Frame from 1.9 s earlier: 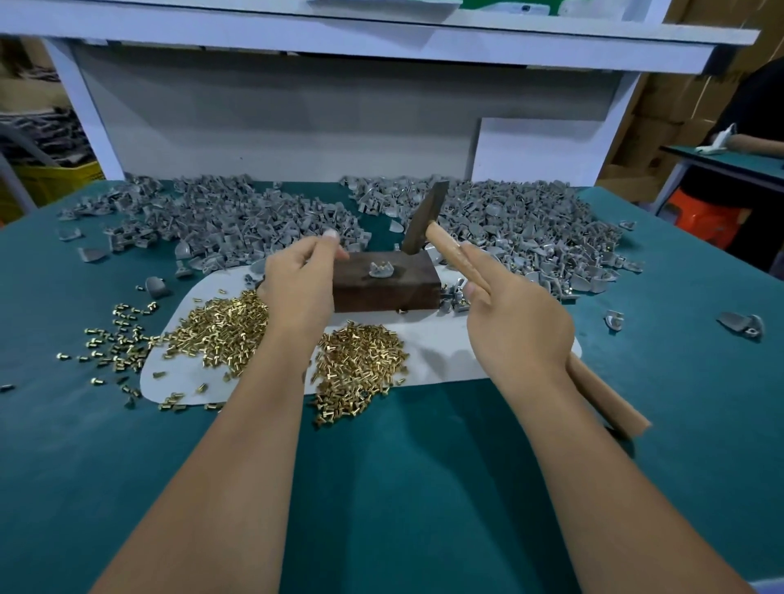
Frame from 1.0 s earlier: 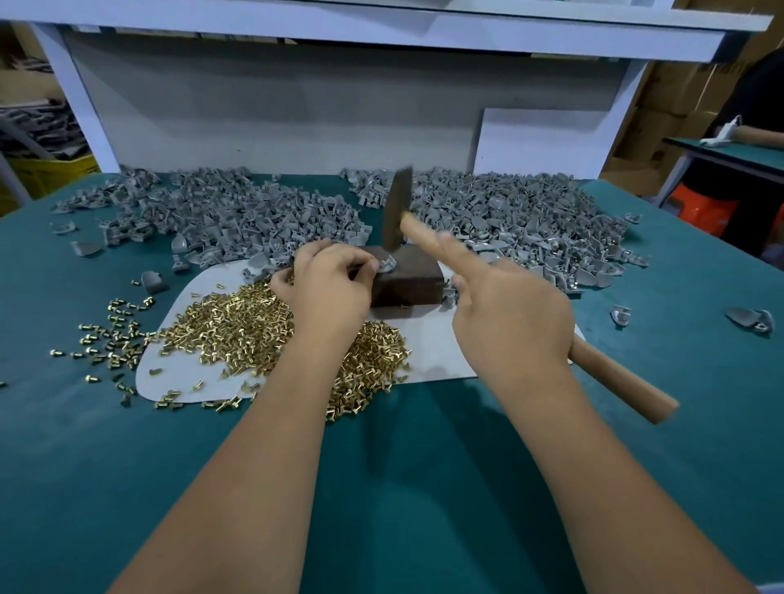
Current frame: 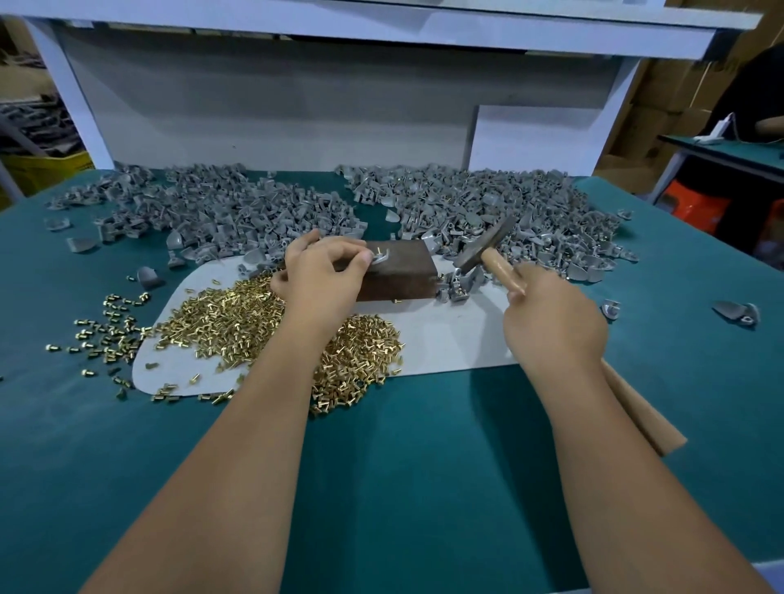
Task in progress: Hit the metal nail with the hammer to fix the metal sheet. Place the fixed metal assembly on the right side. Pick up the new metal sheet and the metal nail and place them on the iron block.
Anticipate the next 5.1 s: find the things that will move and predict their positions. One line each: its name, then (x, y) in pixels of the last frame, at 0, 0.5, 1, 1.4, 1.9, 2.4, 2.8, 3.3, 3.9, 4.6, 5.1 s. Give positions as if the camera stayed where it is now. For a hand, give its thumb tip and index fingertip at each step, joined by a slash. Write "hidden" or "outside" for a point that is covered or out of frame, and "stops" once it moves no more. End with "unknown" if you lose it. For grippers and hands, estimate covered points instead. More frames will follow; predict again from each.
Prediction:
small grey metal sheet: hidden hidden hidden hidden hidden hidden (360, 232) (381, 252) stops
small brass nail: hidden hidden hidden hidden hidden hidden hidden hidden (406, 238) (382, 239) (387, 235)
left hand: (369, 250)/(375, 252) (380, 251)/(383, 255) (361, 254)/(380, 243) (320, 235)/(336, 231) (240, 264)/(254, 234) (244, 253)/(262, 261) (350, 233)/(360, 226) (347, 251)/(369, 235) (379, 255)/(383, 247) (373, 240)/(388, 243) (381, 234)/(392, 238)
right hand: (532, 295)/(519, 282) (451, 260)/(444, 242) (459, 184)/(475, 146) (361, 245)/(349, 228) (281, 339)/(268, 317) (288, 332)/(288, 333) (361, 251)/(364, 254) (411, 248)/(405, 232) (411, 241)/(407, 233) (388, 244)/(379, 236) (390, 241)/(384, 228)

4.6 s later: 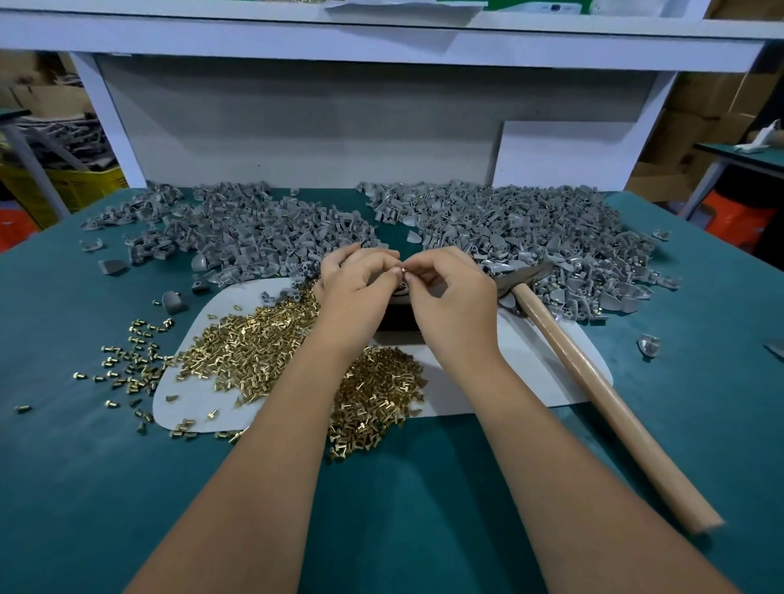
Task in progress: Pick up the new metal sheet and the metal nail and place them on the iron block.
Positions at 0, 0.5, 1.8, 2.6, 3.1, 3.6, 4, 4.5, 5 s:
small brass nail: (403, 271) (409, 267) (408, 286) hidden hidden hidden hidden hidden hidden
left hand: (394, 270)/(409, 274) (403, 265)/(414, 271) (398, 281)/(404, 278) (408, 282)/(406, 286) (404, 283)/(403, 282) (403, 283)/(406, 284) (402, 284)/(404, 283) (397, 281)/(405, 278) (396, 280)/(403, 278)
right hand: (409, 276)/(400, 268) (412, 273)/(406, 261) (414, 280)/(406, 280) (416, 280)/(410, 281) (410, 279)/(407, 270) (425, 279)/(411, 279) (408, 280)/(402, 283) (408, 274)/(406, 283) (414, 274)/(404, 279)

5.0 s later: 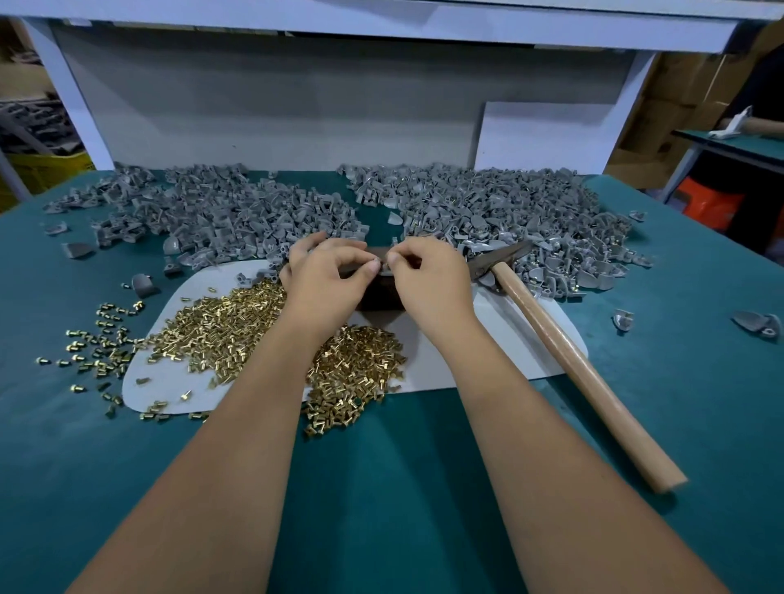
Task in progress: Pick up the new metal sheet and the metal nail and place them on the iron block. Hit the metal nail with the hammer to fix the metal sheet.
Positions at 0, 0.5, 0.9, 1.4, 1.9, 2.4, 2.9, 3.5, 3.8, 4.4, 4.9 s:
wooden-handled hammer: (555, 340) (555, 340) (555, 340) (555, 340) (559, 334) (527, 291) (509, 288) (504, 283) (507, 285) (504, 296) (494, 308)
right hand: (393, 252)/(383, 258) (386, 257)/(381, 261) (384, 259)/(380, 265) (401, 242)/(398, 228) (529, 310)/(531, 310) (474, 260)/(459, 219) (465, 250)/(442, 191) (460, 255)/(431, 190) (461, 255)/(429, 193) (466, 266)/(442, 203) (457, 284)/(429, 215)

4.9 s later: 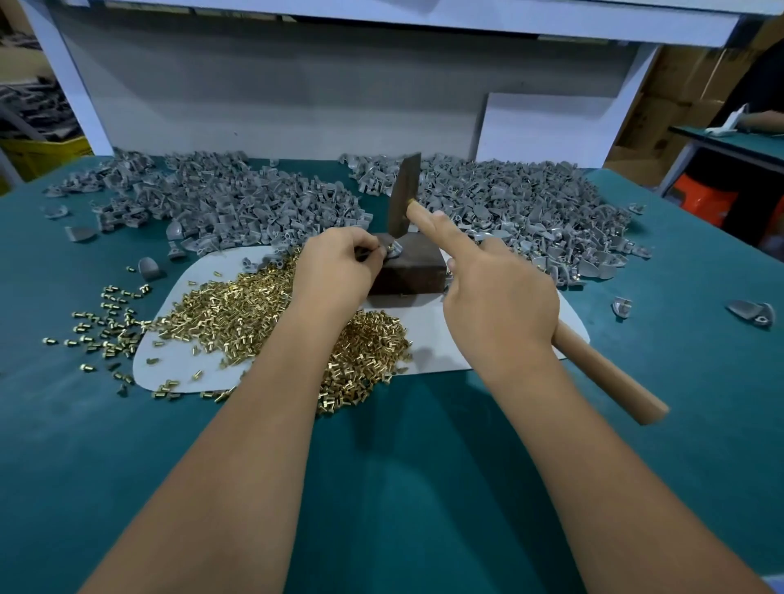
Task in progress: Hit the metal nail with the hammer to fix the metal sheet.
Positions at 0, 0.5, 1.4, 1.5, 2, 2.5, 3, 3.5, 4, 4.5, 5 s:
wooden-handled hammer: (505, 288) (500, 280) (550, 317) (549, 318) (541, 333) (541, 333) (541, 333) (541, 319) (525, 273) (512, 293) (515, 267)
right hand: (463, 268)/(438, 200) (465, 280)/(447, 207) (523, 289)/(519, 274) (523, 291)/(517, 278) (462, 242)/(459, 233) (391, 234)/(394, 243) (398, 234)/(394, 247) (514, 297)/(523, 289) (492, 273)/(473, 213) (481, 282)/(457, 221) (489, 271)/(485, 199)

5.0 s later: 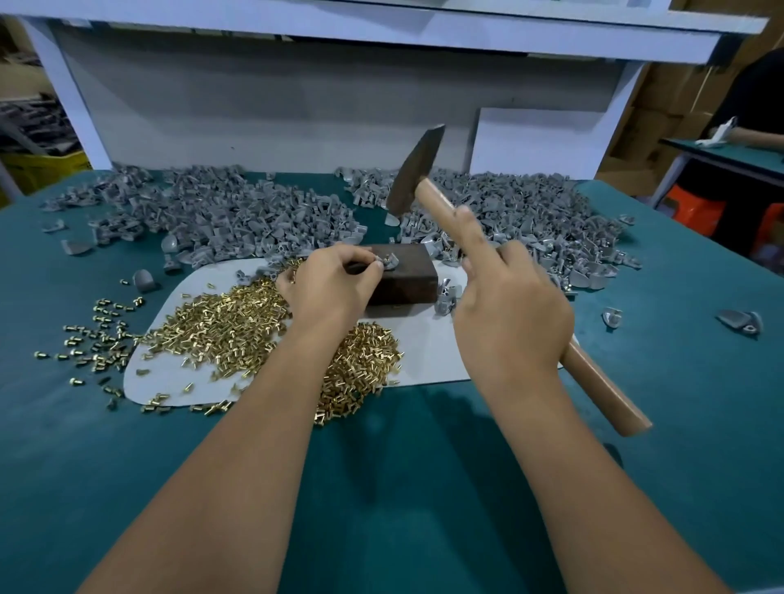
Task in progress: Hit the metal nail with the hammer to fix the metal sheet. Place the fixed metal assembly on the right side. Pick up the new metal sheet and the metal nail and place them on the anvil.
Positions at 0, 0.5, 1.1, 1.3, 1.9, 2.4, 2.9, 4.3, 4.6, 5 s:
wooden-handled hammer: (502, 279) (539, 322) (535, 335) (527, 342) stops
small grey metal sheet: hidden hidden hidden hidden hidden hidden hidden (312, 207) (321, 226) (375, 252)
left hand: (377, 254)/(378, 261) (371, 251)/(381, 261) (373, 251)/(385, 265) (376, 251)/(383, 266) (375, 257)/(383, 255) (356, 247)/(371, 250) (313, 249)/(338, 223) (311, 218)/(313, 206) (327, 237)/(331, 216) (364, 257)/(384, 243)
right hand: (479, 283)/(474, 212) (517, 301)/(511, 281) (492, 296)/(503, 306) (485, 283)/(490, 279) (393, 270)/(383, 267) (408, 255)/(416, 220) (335, 285)/(335, 291) (293, 337)/(304, 341) (314, 303)/(311, 304) (415, 245)/(397, 230)

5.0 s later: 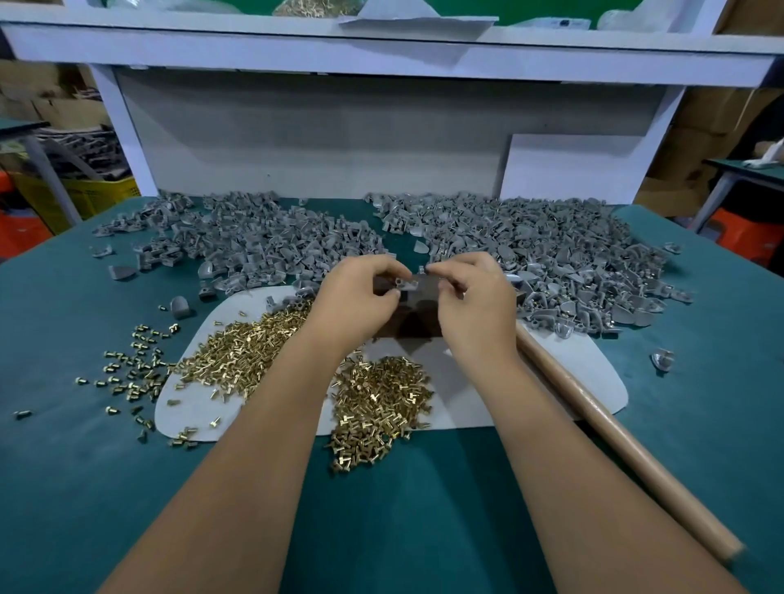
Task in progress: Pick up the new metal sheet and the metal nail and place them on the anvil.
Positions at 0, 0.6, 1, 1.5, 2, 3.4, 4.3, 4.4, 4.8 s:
small grey metal sheet: (405, 284) (404, 293) (409, 296) (412, 296) (413, 297) (419, 294) stops
small brass nail: (423, 269) (424, 272) hidden hidden hidden (420, 285) stops
left hand: (394, 289)/(414, 275) (383, 264)/(391, 269) (401, 291)/(407, 289) (406, 296)/(412, 289) (412, 296)/(413, 293) (409, 293)/(411, 291) (417, 290)/(413, 289) (412, 290)/(411, 288) (410, 286)/(412, 288)
right hand: (447, 278)/(428, 263) (435, 279)/(424, 270) (429, 291)/(413, 274) (421, 294)/(400, 271) (422, 292)/(394, 273) (426, 278)/(416, 282) (436, 284)/(420, 277) (470, 280)/(453, 282) (531, 344)/(550, 329)

